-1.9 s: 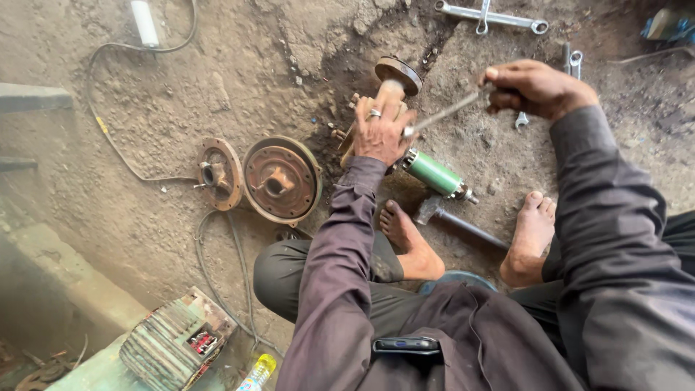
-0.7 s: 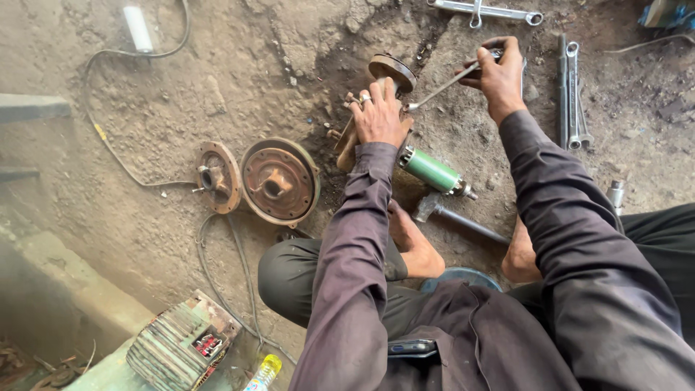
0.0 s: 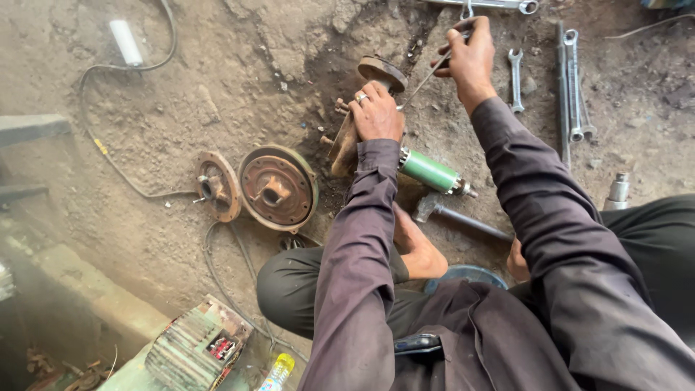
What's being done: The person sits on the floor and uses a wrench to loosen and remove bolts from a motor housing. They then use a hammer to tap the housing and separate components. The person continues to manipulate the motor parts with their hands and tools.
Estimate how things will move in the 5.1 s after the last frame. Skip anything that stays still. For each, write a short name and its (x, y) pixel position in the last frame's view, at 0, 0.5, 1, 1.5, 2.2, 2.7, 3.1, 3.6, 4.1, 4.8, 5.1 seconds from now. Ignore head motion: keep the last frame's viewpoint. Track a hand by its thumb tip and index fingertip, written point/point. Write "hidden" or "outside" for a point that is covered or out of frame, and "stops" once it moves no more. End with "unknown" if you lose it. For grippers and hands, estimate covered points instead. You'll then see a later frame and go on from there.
long steel ring wrench: (434, 68) (432, 61) (437, 74) (432, 68) (431, 66) (438, 77) (443, 86) (444, 86) (437, 76) (431, 70) (432, 74)
right hand: (452, 30)/(458, 26) (441, 30)/(445, 21) (460, 44)/(464, 37) (406, 78)/(409, 83) (405, 85)/(407, 84) (412, 90)/(412, 89) (415, 97)/(412, 95) (417, 95)/(412, 91) (413, 91)/(409, 89) (405, 90)/(405, 89) (406, 90)/(405, 89)

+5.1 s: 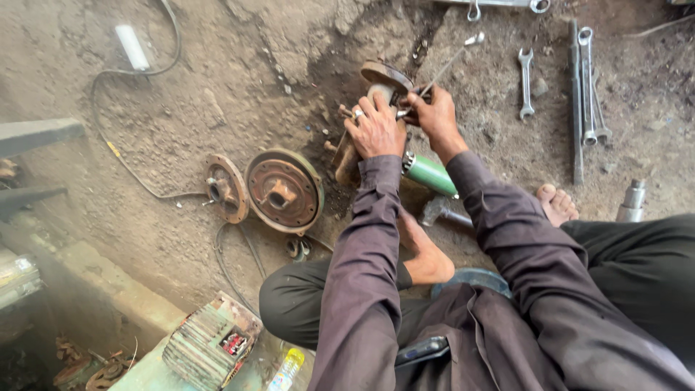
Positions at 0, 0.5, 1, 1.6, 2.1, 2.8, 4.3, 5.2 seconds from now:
long steel ring wrench: (439, 76) (436, 71) (436, 65) (402, 44) (421, 57) (437, 63) (441, 49) (437, 95)
left hand: (396, 118)/(375, 99) (394, 116)/(375, 99) (390, 107)/(379, 92) (394, 89)/(387, 87) (394, 102)/(387, 99) (396, 116)/(389, 88) (423, 114)/(416, 76) (400, 131)/(404, 101)
right hand: (412, 94)/(411, 92) (411, 95)/(411, 93) (408, 94)/(414, 91) (392, 61)/(408, 61) (415, 50)/(416, 61) (429, 52)/(426, 65) (443, 21)/(430, 44) (484, 59)/(464, 77)

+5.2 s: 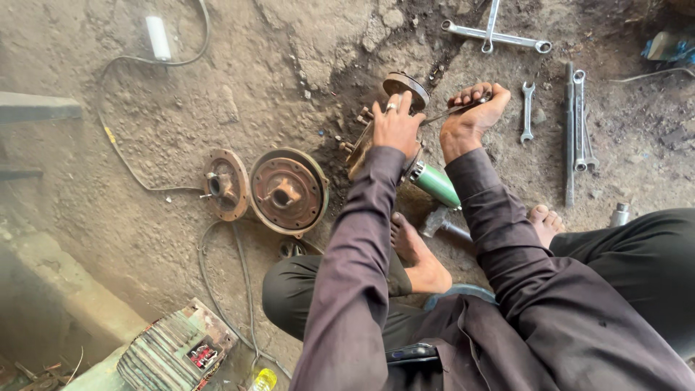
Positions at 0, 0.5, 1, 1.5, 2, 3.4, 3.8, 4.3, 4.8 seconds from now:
long steel ring wrench: (454, 110) (451, 120) (441, 125) hidden hidden hidden hidden hidden hidden
hammer with metal handle: (456, 230) (456, 230) (456, 230) (456, 230) (456, 230) (456, 230) (456, 230) (475, 228) (645, 81)
left hand: (413, 143)/(420, 116) (415, 149)/(420, 124) (415, 143)/(425, 115) (411, 113)/(404, 101) (410, 98)/(393, 84) (425, 124)/(435, 104) (427, 131)/(435, 104) (424, 132)/(432, 102) (428, 127)/(433, 108)
right hand: (499, 83)/(481, 95) (490, 98)/(473, 114) (438, 122)/(451, 134) (436, 121)/(446, 125) (437, 102)/(450, 103) (457, 206)/(467, 204) (458, 223)/(468, 217) (471, 226)/(478, 216) (627, 120)/(644, 116)

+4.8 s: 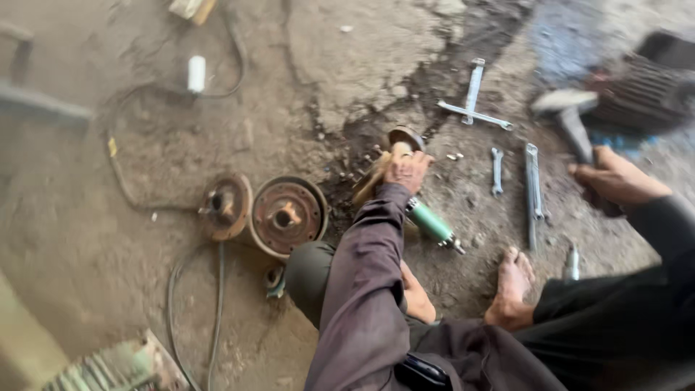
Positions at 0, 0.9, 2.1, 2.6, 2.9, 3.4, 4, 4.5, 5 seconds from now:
long steel ring wrench: hidden hidden hidden (450, 196) (452, 174) (447, 155) (448, 154) stops
hammer with metal handle: (581, 141) (497, 162) (485, 200) stops
left hand: (426, 168)/(432, 154) (436, 161)/(429, 153) (430, 168)/(435, 149) (414, 180)/(399, 148) (417, 183)/(402, 151) (413, 177)/(404, 153) (411, 177)/(402, 156) (410, 155)/(403, 144) (407, 159)/(403, 147)
right hand: (572, 172)/(582, 172) (479, 186)/(489, 183) (417, 186)/(413, 180) (453, 192)/(450, 188) (473, 152)/(465, 165) (476, 117)/(465, 139) (485, 115)/(472, 136) (480, 111)/(470, 131) (475, 116)/(469, 128)

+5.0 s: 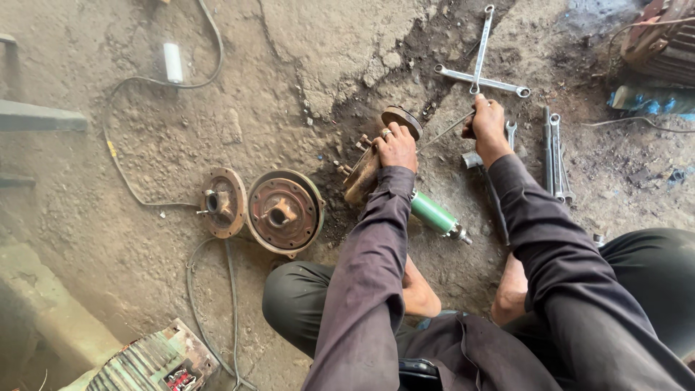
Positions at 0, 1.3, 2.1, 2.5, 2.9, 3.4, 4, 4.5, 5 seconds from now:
long steel ring wrench: (450, 129) hidden hidden (419, 206) (413, 171) (409, 213) (433, 234) hidden hidden
rusty pump housing with green rotor: (391, 177) (383, 185) (374, 198) (366, 209) (363, 209) (361, 225) (374, 233) (385, 229) (390, 222)
left hand: (403, 142)/(397, 130) (388, 183)/(358, 154) (379, 205)/(344, 186) (381, 215)/(343, 201) (380, 213)/(338, 197) (385, 229)/(340, 218) (374, 242)/(336, 219) (389, 170)/(379, 167) (376, 170)/(374, 176)
right hand: (479, 88)/(472, 103) (410, 103)/(403, 116) (358, 203)/(379, 197) (350, 189)/(372, 155) (343, 187)/(348, 158) (332, 204)/(342, 178) (363, 225)/(374, 191) (397, 194)/(408, 176) (391, 204)/(396, 204)

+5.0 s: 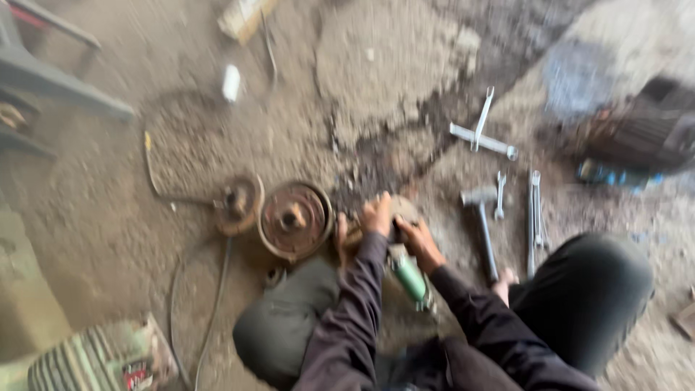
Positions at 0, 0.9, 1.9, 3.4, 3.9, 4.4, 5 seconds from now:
long steel ring wrench: hidden (470, 195) hidden (517, 189) (494, 201) (475, 181) (457, 161)
rusty pump housing with green rotor: (393, 237) (394, 204) (402, 188) stops
left hand: (389, 190)/(384, 199) (378, 151)/(378, 157) (395, 128)/(390, 131) (394, 135)/(375, 137) (395, 143)/(381, 139) (394, 138)/(372, 134) (393, 136)/(377, 132)
right hand: (399, 215)/(402, 220) (455, 193)/(455, 190) outside/(694, 108) (507, 187)/(503, 180) (519, 160)/(501, 153) (513, 142)/(495, 138) (446, 155)/(449, 159)

